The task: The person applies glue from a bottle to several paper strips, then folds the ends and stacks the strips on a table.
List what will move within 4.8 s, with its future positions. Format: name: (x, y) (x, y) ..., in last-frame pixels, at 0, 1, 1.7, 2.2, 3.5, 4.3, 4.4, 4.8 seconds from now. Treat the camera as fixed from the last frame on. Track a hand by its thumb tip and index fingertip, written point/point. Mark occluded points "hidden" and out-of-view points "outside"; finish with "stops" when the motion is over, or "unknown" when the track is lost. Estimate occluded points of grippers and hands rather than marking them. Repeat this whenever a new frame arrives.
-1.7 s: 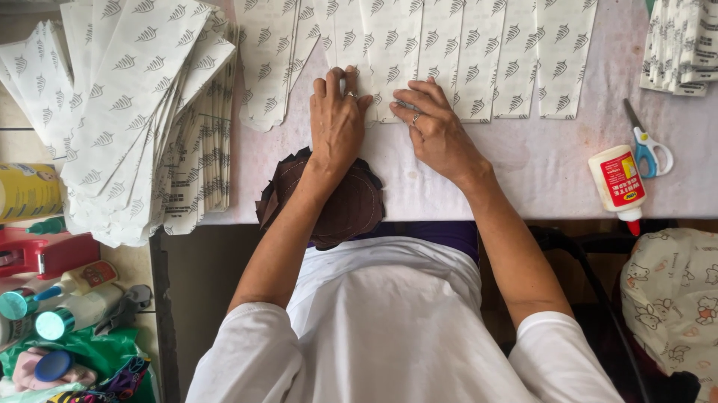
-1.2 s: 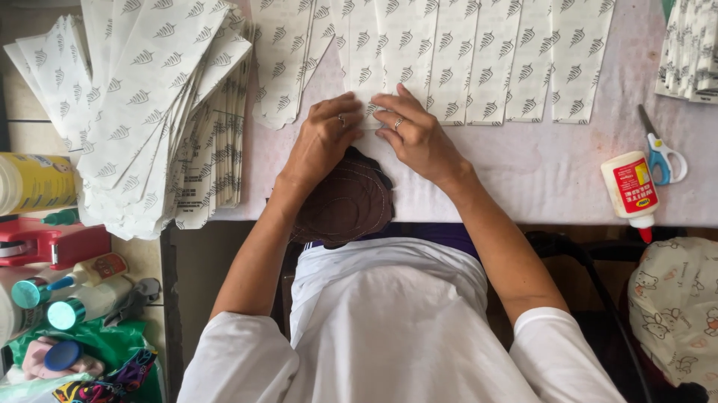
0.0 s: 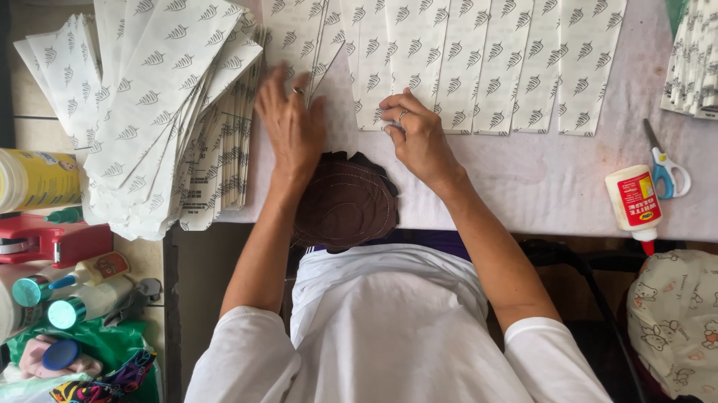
white leaf-printed paper strip: (291, 40) (291, 48) (293, 55) (284, 64) (293, 65) stops
white leaf-printed paper strip: (330, 39) (331, 45) (339, 73) stops
left hand: (317, 93)/(305, 74) (315, 103)/(269, 80) (286, 98)/(281, 80) (279, 101)/(261, 89) (332, 142)/(332, 135) (330, 134)/(324, 136) stops
right hand: (387, 125)/(382, 118) (387, 125)/(381, 117) (387, 125)/(377, 114) (386, 125)/(376, 116) (355, 142)/(352, 123) (345, 136)/(351, 135) stops

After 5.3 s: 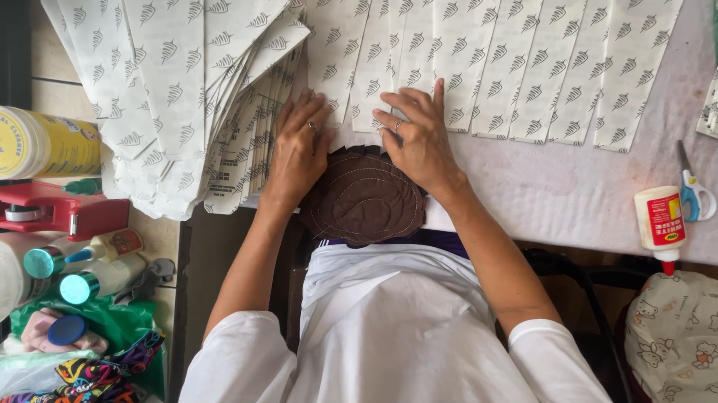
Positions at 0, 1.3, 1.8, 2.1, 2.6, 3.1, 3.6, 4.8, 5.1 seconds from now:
white glue bottle with red tip: (661, 223) (661, 223) (661, 223) (661, 223) (661, 223) (662, 219) outside outside (685, 149)
white leaf-printed paper strip: (334, 52) (333, 53) (334, 52) (336, 21) stops
left hand: (333, 128)/(331, 108) (319, 116)/(323, 115) (312, 117)/(332, 107) (314, 117)/(329, 106) (366, 122)/(371, 102) (513, 130)/(522, 120) (595, 135)/(591, 133) (593, 142)/(595, 133) (574, 130)/(593, 129)
right hand: (381, 129)/(376, 116) (339, 123)/(344, 125) (398, 118)/(391, 106) (435, 134)/(436, 116) (433, 134)/(424, 119) (650, 231)/(686, 213) outside (691, 161)/outside (651, 150)/(686, 149)

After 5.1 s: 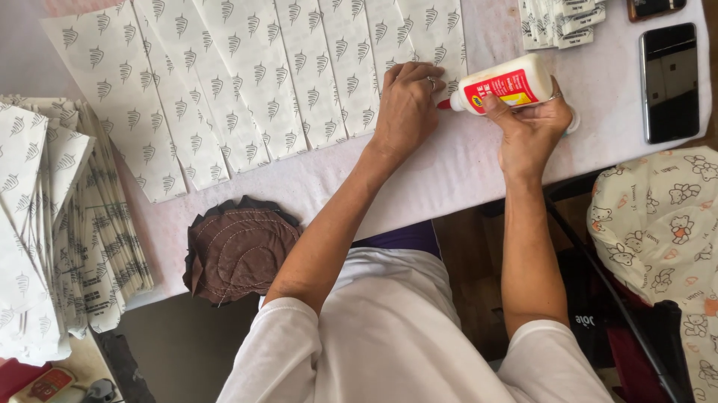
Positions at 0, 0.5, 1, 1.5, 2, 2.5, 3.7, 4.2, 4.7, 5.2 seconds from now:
white glue bottle with red tip: (503, 87) (502, 87) (508, 93) (443, 99) (464, 97) (496, 94) (420, 106) (440, 103) (367, 116) (384, 112)
left hand: (423, 96)/(440, 87) (422, 93)/(440, 86) (396, 99)/(393, 105) (402, 130)/(398, 108) (394, 101)/(399, 102) (391, 96)/(398, 95) (360, 126)/(361, 113) (338, 116)/(353, 107) (328, 151)/(319, 131) (326, 147)/(320, 128)
right hand: (482, 96)/(512, 82) (483, 95)/(511, 83) (495, 97)/(520, 83) (429, 108)/(453, 91) (450, 103)/(480, 81) (482, 98)/(506, 86) (407, 116)/(433, 89) (431, 107)/(454, 93) (364, 126)/(383, 99) (379, 124)/(401, 96)

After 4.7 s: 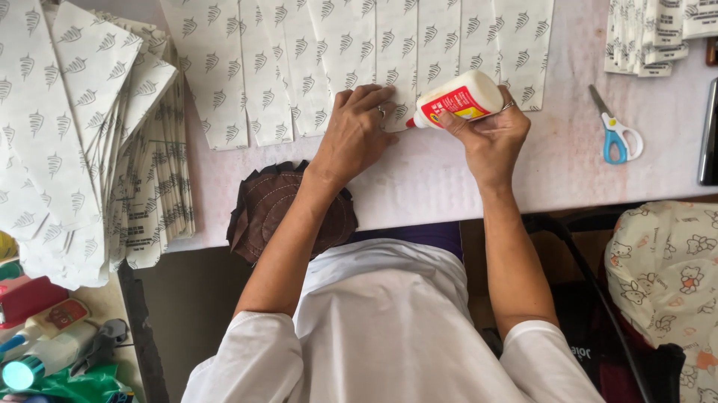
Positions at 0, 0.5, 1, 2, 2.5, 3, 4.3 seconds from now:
white glue bottle with red tip: (455, 102) (476, 101) (440, 103) (389, 104) (415, 103) (439, 101) (342, 107)
left hand: (394, 133)/(392, 111) (393, 129)/(393, 108) (384, 110)/(393, 110) (358, 146)/(347, 126) (354, 127)/(350, 111) (337, 110)/(345, 102) (309, 119)/(314, 120)
right hand: (441, 114)/(468, 90) (458, 114)/(487, 90) (423, 116)/(450, 92) (374, 119)/(395, 94) (400, 117)/(423, 93) (426, 109)/(448, 101) (329, 119)/(347, 101)

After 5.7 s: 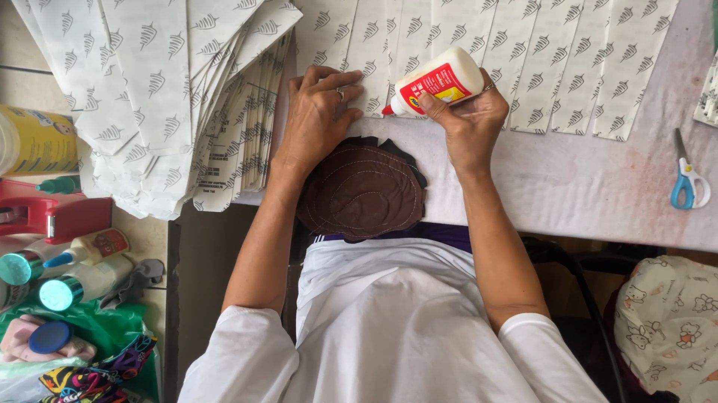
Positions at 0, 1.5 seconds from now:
white glue bottle with red tip: (438, 85) (325, 72)
left hand: (361, 114)/(360, 90) (299, 120)/(301, 105)
right hand: (419, 95)/(440, 85) (310, 91)/(330, 77)

